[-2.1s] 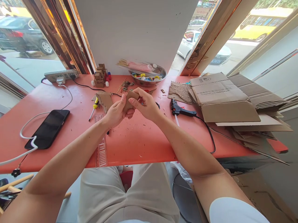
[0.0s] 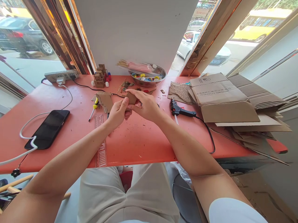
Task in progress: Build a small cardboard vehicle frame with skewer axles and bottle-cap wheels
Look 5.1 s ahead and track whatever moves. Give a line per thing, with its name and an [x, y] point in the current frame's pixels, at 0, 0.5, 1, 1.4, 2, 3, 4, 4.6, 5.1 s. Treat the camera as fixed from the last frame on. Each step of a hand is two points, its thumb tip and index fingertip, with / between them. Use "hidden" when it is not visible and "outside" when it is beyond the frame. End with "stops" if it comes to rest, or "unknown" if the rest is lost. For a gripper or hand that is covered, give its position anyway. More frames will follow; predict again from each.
small brown cardboard strip: [131, 100] [131, 101] [130, 103] [132, 104] [133, 108] [134, 107] [132, 104] [127, 102] [130, 98]
left hand: [132, 96]/[125, 109] [132, 91]/[127, 111] [135, 98]/[129, 113] [138, 99]/[131, 115] [138, 101]/[132, 118] [137, 100]/[131, 116] [140, 104]/[134, 112] [130, 97]/[125, 101] [133, 101]/[127, 96]
right hand: [124, 104]/[120, 91] [126, 100]/[137, 104] [130, 98]/[136, 107] [129, 93]/[134, 112] [128, 97]/[139, 107] [131, 91]/[133, 109] [130, 91]/[141, 105] [122, 107]/[125, 115] [127, 100]/[129, 97]

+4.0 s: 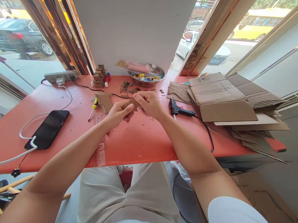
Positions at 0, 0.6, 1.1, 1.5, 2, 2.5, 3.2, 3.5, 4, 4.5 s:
small brown cardboard strip: [131, 104] [126, 101] [129, 98] [129, 99] [129, 100] [129, 102] [126, 101] [129, 98] [128, 97] [123, 95]
left hand: [139, 104]/[133, 112] [129, 97]/[124, 101] [132, 101]/[127, 96] [131, 101]/[123, 98] [132, 102]/[124, 98] [130, 103]/[121, 99] [126, 101]/[117, 100] [128, 100]/[120, 99] [130, 100]/[121, 98] [124, 92]/[114, 97]
right hand: [129, 91]/[139, 105] [122, 107]/[125, 115] [126, 100]/[128, 97] [125, 101]/[131, 98] [123, 101]/[131, 100] [126, 102]/[126, 100] [119, 110]/[121, 101] [120, 106]/[123, 101] [121, 105]/[123, 100] [126, 102]/[126, 99]

